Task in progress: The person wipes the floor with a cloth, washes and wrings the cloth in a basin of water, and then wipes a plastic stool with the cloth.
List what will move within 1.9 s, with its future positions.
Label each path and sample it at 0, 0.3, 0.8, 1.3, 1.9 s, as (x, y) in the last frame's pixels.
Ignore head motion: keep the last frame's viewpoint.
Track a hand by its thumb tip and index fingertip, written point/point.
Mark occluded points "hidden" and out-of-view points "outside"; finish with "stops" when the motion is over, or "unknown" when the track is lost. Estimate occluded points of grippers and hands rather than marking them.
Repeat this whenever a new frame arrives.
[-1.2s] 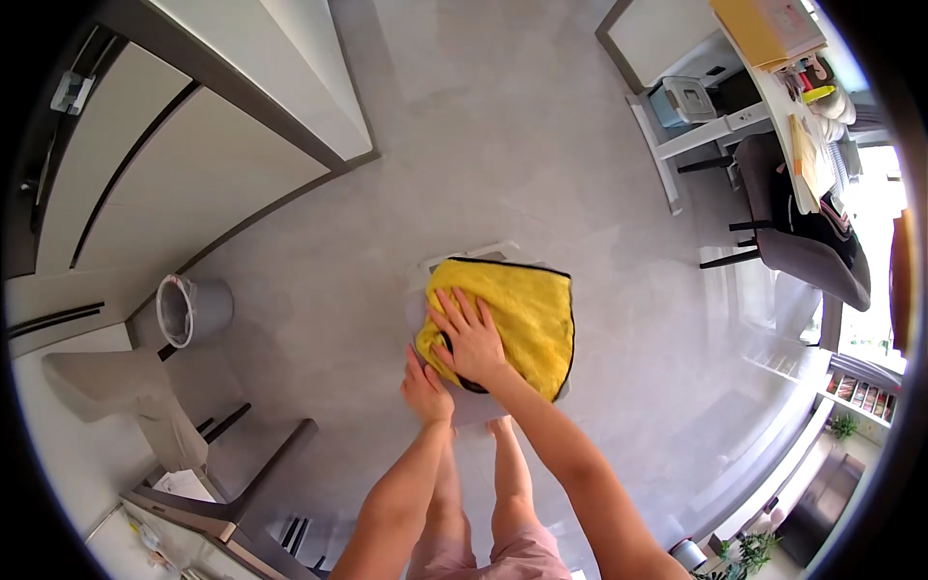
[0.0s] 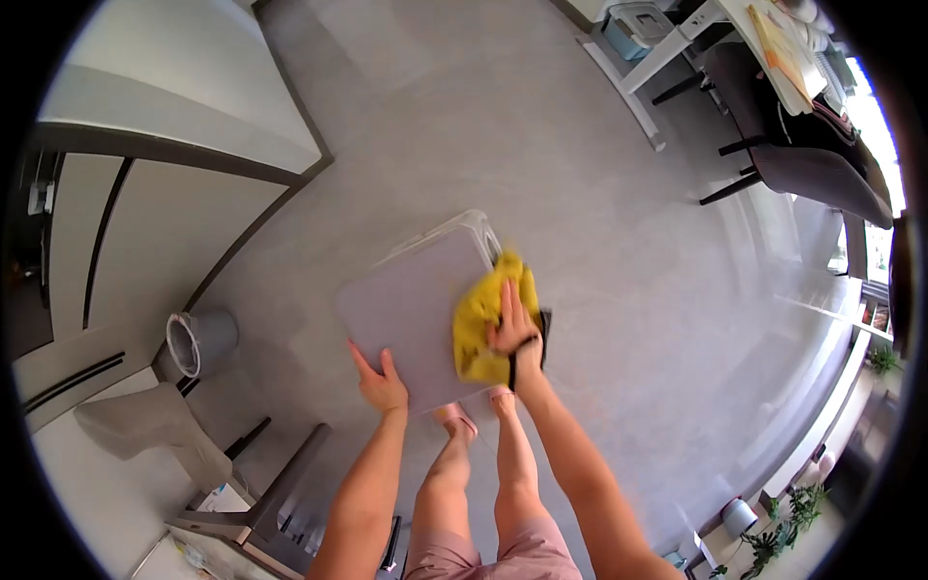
yellow cleaning cloth: (496, 322) (502, 319) (516, 362) (461, 442) (435, 457)
left hand: (386, 351)/(348, 341) (385, 348)/(345, 339) (380, 353)/(349, 344) (402, 422)/(373, 402) (390, 470)/(396, 448)
right hand: (491, 325)/(508, 282) (484, 300)/(504, 266) (518, 355)/(532, 331) (476, 426)/(465, 403) (452, 443)/(445, 433)

